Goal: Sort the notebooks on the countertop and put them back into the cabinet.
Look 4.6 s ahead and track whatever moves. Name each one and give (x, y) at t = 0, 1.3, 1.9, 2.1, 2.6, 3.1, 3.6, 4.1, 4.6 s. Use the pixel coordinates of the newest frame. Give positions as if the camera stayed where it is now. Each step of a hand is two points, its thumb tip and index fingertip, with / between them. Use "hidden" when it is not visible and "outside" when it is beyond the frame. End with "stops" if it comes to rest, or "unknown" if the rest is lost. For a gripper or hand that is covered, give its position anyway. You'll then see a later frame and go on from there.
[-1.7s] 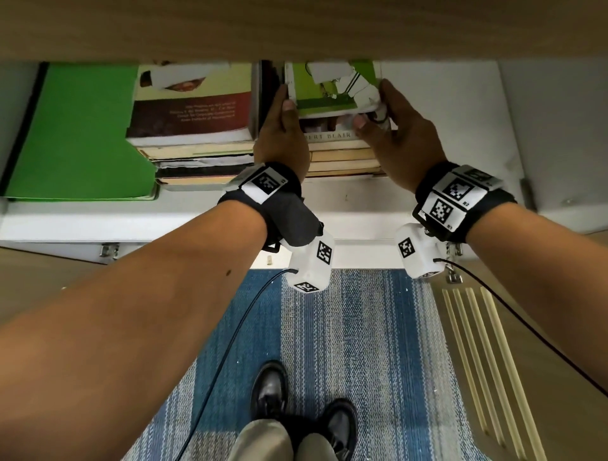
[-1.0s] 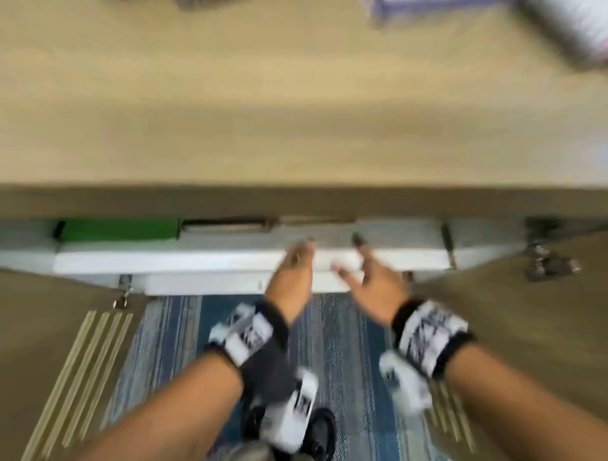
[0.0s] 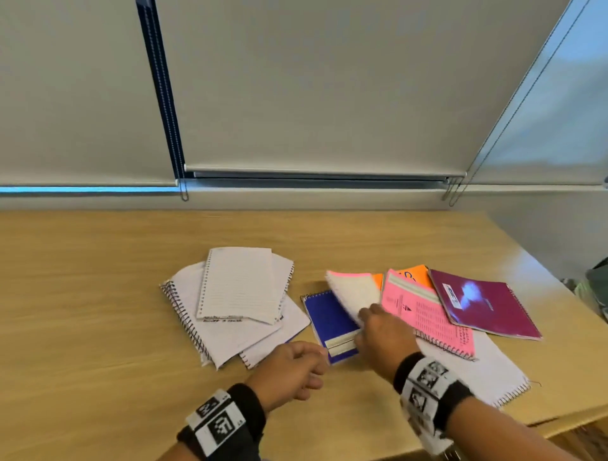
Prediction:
plain pink spiral notebook: (355, 295) (345, 229) (341, 203) (342, 256) (349, 298) (322, 285) stops
green spiral notebook: (239, 284) (239, 284) (239, 284) (239, 284) (239, 284) (246, 276) (245, 276) (225, 303) (245, 334)
left hand: (324, 348)/(329, 353) (287, 292)/(278, 295) (199, 269)/(245, 269) (258, 264)/(295, 272) (338, 338)/(338, 322) (230, 299)/(210, 291) (215, 312)/(220, 280) (195, 340)/(212, 308) (222, 334)/(212, 332)
right hand: (361, 331)/(361, 323) (318, 300)/(310, 273) (369, 253)/(355, 239) (356, 305)/(348, 291) (373, 335)/(367, 323) (268, 316)/(277, 297) (273, 280)/(270, 268) (264, 271)/(254, 277) (268, 291)/(263, 298)

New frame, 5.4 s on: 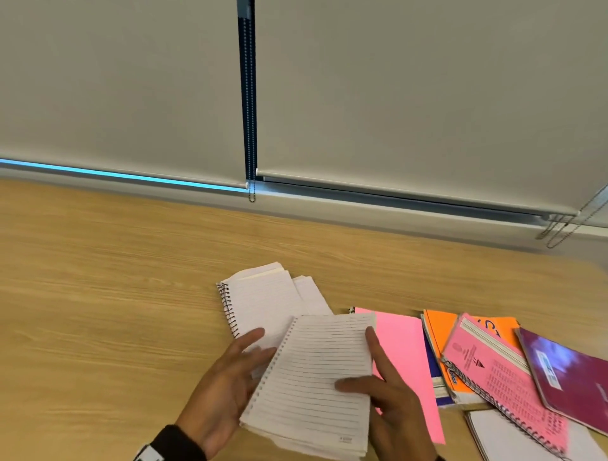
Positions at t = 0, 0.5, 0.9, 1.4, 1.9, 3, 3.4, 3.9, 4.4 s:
green spiral notebook: (313, 382) (315, 354) (304, 348) (281, 330) (284, 318) (334, 320) (374, 306) (411, 372) (398, 345)
blue JF spiral notebook: (264, 306) (264, 306) (264, 306) (264, 306) (264, 306) (264, 306) (264, 306) (264, 306) (284, 338)
left hand: (272, 359)/(271, 327) (322, 375)/(324, 364) (324, 360)/(328, 337) (314, 354)/(318, 326) (312, 349)/(321, 320) (263, 293)/(278, 289) (334, 288)/(345, 297) (367, 369)/(359, 358) (248, 332)/(237, 326)
right hand: (342, 402)/(341, 391) (318, 398)/(335, 338) (295, 395)/(335, 315) (289, 401)/(323, 312) (290, 377)/(318, 305) (386, 304)/(374, 291) (389, 284)/(378, 271) (419, 370)/(434, 332) (331, 340)/(334, 317)

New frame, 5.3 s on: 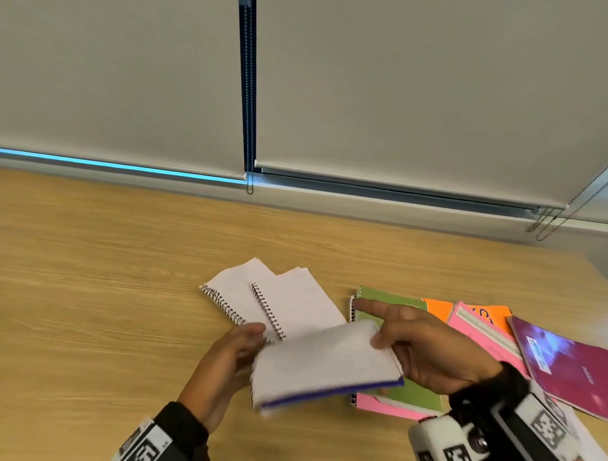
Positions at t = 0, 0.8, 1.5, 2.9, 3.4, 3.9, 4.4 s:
blue JF spiral notebook: (326, 366) (357, 401) (347, 407) (325, 394) (289, 385) (216, 341) (201, 332)
yellow spiral notebook: (236, 290) (244, 286) (216, 329) (207, 342) (203, 334) (201, 340) (193, 341)
left hand: (261, 338)/(270, 327) (278, 340)/(280, 343) (285, 343)/(286, 335) (285, 357)/(282, 333) (288, 362)/(286, 325) (275, 339)/(283, 330) (267, 332)/(278, 321)
right hand: (378, 348)/(346, 306) (334, 353)/(343, 342) (346, 353)/(346, 369) (285, 344)/(290, 339) (291, 345)/(286, 329) (284, 321)/(282, 326) (280, 327)/(276, 325)

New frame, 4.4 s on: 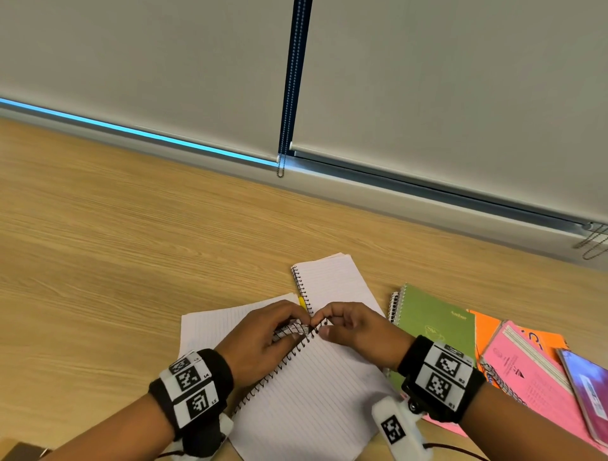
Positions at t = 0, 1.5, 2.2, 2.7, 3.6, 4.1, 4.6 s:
blue JF spiral notebook: (312, 397) (347, 392) (334, 393) (342, 387) (354, 398) (359, 403) (371, 429)
yellow spiral notebook: (223, 333) (218, 338) (227, 294) (215, 283) (203, 313) (187, 345) (211, 393)
left hand: (299, 332)/(312, 321) (305, 350)/(305, 355) (307, 332)/(313, 319) (311, 308)/(310, 308) (298, 320)/(324, 319) (309, 342)/(308, 344) (313, 376)/(314, 380)
right hand: (314, 329)/(309, 325) (313, 341)/(327, 350) (343, 328)/(328, 328) (348, 318)/(341, 326) (333, 307)/(347, 324) (316, 324)/(329, 342) (318, 363)/(322, 356)

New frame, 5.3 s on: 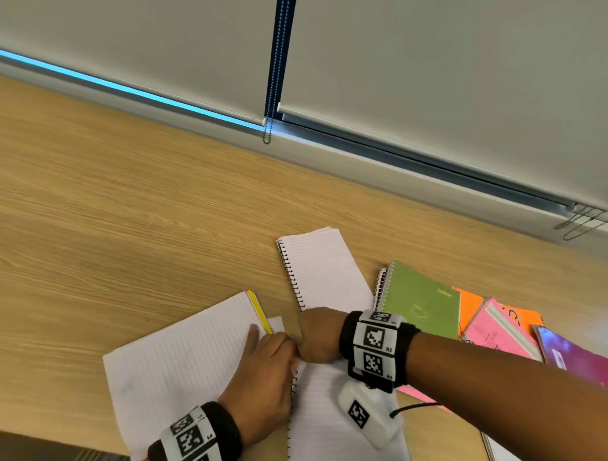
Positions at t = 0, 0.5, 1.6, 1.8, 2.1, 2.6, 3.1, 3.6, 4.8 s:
blue JF spiral notebook: (333, 418) (318, 405) (333, 328) (334, 300) (340, 284) (349, 293) (349, 289) (387, 258) (335, 344)
yellow spiral notebook: (190, 375) (172, 391) (214, 340) (214, 340) (214, 340) (214, 340) (214, 340) (214, 340) (187, 386)
left hand: (290, 362)/(296, 365) (287, 368)/(286, 376) (322, 304)/(327, 296) (300, 278)/(312, 265) (298, 264)/(304, 249) (337, 269)/(342, 269) (323, 261)/(335, 259) (266, 217)/(277, 220) (171, 307)/(176, 307)
right hand: (299, 346)/(311, 350) (291, 346)/(304, 351) (341, 253)/(334, 256) (374, 260)/(376, 246) (376, 264)/(371, 240) (332, 315)/(335, 259) (350, 313)/(343, 263) (442, 231)/(439, 210) (214, 327)/(250, 293)

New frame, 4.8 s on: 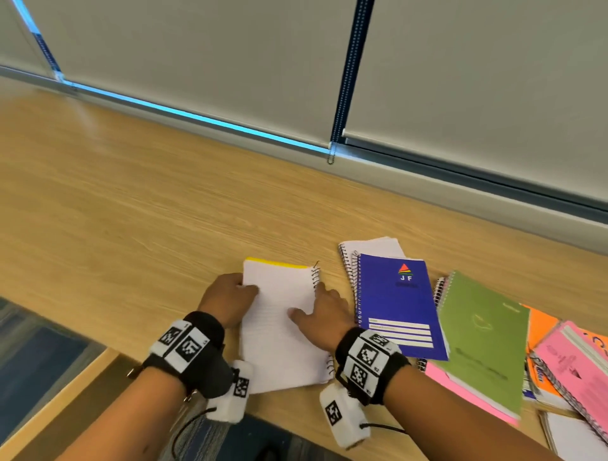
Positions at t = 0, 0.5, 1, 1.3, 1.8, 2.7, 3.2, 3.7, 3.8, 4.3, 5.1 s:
plain pink spiral notebook: (465, 393) (465, 393) (465, 393) (465, 393) (465, 393) (465, 393) (465, 393) (465, 393) (465, 393) (465, 393) (524, 330)
green spiral notebook: (483, 339) (483, 339) (483, 339) (483, 339) (483, 339) (483, 339) (483, 339) (483, 339) (483, 339) (483, 339) (534, 337)
blue JF spiral notebook: (399, 306) (399, 306) (399, 306) (399, 306) (399, 306) (399, 306) hidden hidden hidden hidden (523, 349)
yellow spiral notebook: (280, 326) (271, 330) (275, 328) (264, 328) (285, 265) (382, 273) (431, 284) (402, 289) (378, 287) (464, 287) (532, 358)
left hand: (255, 287)/(258, 288) (257, 258)/(267, 287) (265, 287)/(275, 293) (279, 281)/(284, 290) (241, 266)/(253, 231) (329, 251)/(318, 192) (380, 261)/(389, 258) (351, 289)/(345, 265) (321, 288)/(318, 261) (416, 285)/(416, 266) (446, 351)/(459, 319)
right hand: (287, 308)/(315, 286) (263, 325)/(270, 301) (257, 328)/(285, 288) (282, 303)/(277, 302) (352, 233)/(337, 243) (402, 282)/(411, 278) (451, 269)/(452, 279) (401, 319)/(400, 298) (381, 323)/(381, 305) (457, 299)/(464, 284) (511, 387)/(525, 351)

